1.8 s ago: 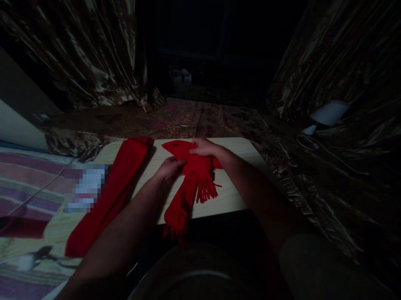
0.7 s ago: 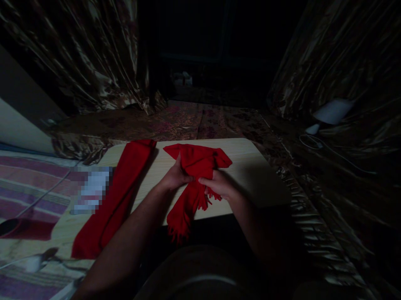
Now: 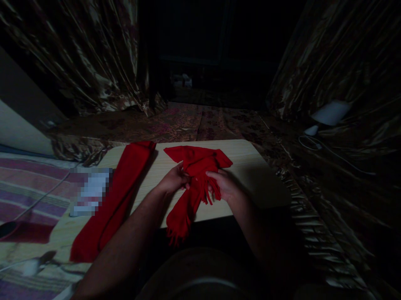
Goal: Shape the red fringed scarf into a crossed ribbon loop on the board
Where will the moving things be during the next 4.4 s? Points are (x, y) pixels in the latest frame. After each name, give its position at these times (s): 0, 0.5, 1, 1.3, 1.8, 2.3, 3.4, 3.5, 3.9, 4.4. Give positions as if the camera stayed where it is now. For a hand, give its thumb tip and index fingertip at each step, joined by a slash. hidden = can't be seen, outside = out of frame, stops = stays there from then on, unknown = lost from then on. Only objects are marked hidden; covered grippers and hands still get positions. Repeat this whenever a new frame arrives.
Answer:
red fringed scarf: (198, 171) (200, 169) (201, 171) (202, 170) (201, 174) (198, 177) (200, 177) (200, 177) (202, 177) (206, 173)
left hand: (192, 180)/(192, 164) (201, 189)/(201, 166) (201, 190)/(198, 170) (202, 191)/(196, 179) (192, 175)/(191, 170) (194, 173)/(193, 168) unknown
right hand: (205, 172)/(204, 173) (204, 175)/(199, 176) (206, 178)/(204, 179) (205, 177)/(200, 178) (196, 191)/(193, 190) (199, 183)/(201, 188) (210, 151)/(207, 146) (208, 157)/(200, 151) (214, 159)/(207, 158) (208, 151)/(205, 150)

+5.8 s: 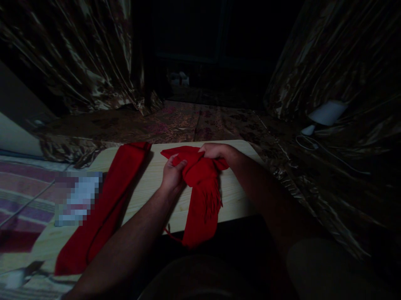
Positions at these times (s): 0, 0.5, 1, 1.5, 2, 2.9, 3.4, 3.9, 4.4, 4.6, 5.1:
red fringed scarf: (200, 175) (199, 177) (201, 184) (209, 179) (207, 179) (204, 172) (206, 174) (200, 170) stops
left hand: (188, 160)/(182, 154) (189, 165)/(183, 158) (193, 169)/(187, 153) (209, 186)/(204, 169) (206, 173)/(200, 159) (202, 162)/(198, 152) (196, 176)/(199, 167) (170, 155)/(182, 157) (153, 151)/(162, 152) (163, 156)/(164, 155) (180, 166)/(180, 163)

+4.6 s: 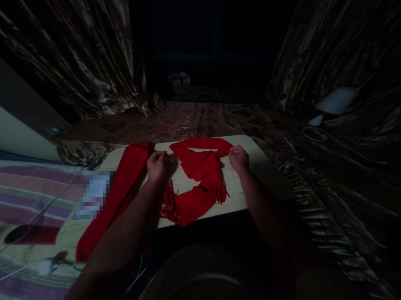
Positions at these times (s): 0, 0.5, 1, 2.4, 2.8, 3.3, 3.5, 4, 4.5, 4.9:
left hand: (165, 153)/(166, 153) (182, 163)/(182, 160) (182, 163)/(183, 161) (195, 169)/(190, 159) (198, 172)/(198, 159) (198, 171)/(196, 156) (193, 168)/(192, 156) (179, 159)/(180, 157) (188, 161)/(186, 158) (192, 168)/(189, 161)
right hand: (230, 151)/(230, 151) (230, 152)/(229, 151) (230, 152)/(229, 152) (210, 166)/(209, 167) (209, 166)/(205, 161) (210, 163)/(208, 159) (206, 168)/(206, 161) (210, 166)/(210, 166) (211, 166)/(203, 163) (210, 164)/(204, 153)

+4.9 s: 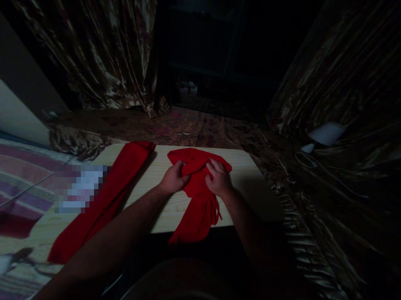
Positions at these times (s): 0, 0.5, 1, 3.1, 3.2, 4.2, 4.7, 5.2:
red fringed scarf: (198, 183) (200, 184) (198, 182) (201, 175) (201, 175) (202, 172) (196, 176) (187, 168)
left hand: (189, 176)/(188, 168) (188, 176)/(191, 168) (192, 177)/(191, 166) (188, 180)/(193, 172) (188, 180)/(193, 172) (186, 168)/(188, 166) (191, 179)/(192, 159) (157, 153)/(156, 150)
right hand: (208, 174)/(204, 163) (207, 169)/(206, 163) (206, 165)/(198, 163) (225, 154)/(225, 153) (225, 154)/(224, 153) (230, 150)/(227, 146) (191, 168)/(187, 162) (200, 175)/(198, 164)

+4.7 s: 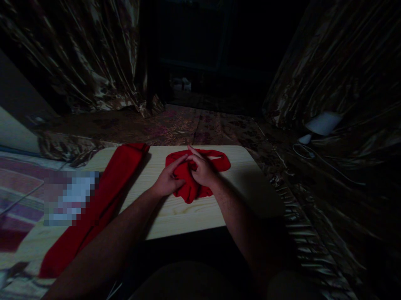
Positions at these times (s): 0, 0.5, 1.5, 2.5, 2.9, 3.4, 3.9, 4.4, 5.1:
red fringed scarf: (193, 177) (183, 169) (192, 159) (197, 185) (195, 187) (190, 174) (201, 171) (198, 171) (201, 155)
left hand: (188, 180)/(187, 159) (150, 156)/(149, 152) (150, 156)/(152, 156) (177, 162)/(179, 153) (174, 162)/(178, 161) (153, 158)/(158, 156) (151, 159)/(148, 161) (158, 163)/(151, 158) (158, 163)/(154, 159)
right hand: (186, 169)/(182, 163) (198, 174)/(195, 163) (211, 153)/(209, 150) (198, 170)/(199, 163) (198, 181)/(200, 176) (211, 174)/(212, 167) unknown

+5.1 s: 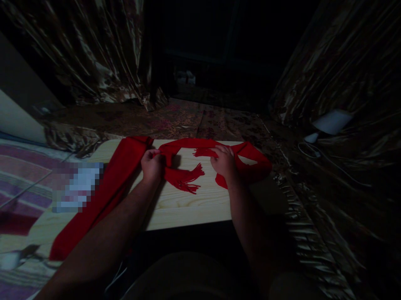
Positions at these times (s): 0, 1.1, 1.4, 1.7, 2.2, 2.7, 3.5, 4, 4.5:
red fringed scarf: (206, 150) (207, 160) (205, 162) (202, 169) (201, 171) (200, 171) (203, 168) (202, 168) (200, 152)
left hand: (162, 156)/(158, 152) (180, 161)/(179, 153) (173, 159)/(173, 159) (173, 160)/(172, 161) (171, 159)/(174, 157) (180, 163)/(175, 154) (174, 158)/(172, 153) (172, 159)/(169, 154) (171, 159)/(169, 154)
right hand: (214, 157)/(212, 149) (188, 177)/(183, 169) (192, 179)/(191, 176) (200, 177)/(204, 177) (203, 181)/(203, 181) (204, 183)/(204, 183) (197, 181)/(197, 178) (201, 185)/(198, 181) (208, 157)/(205, 155)

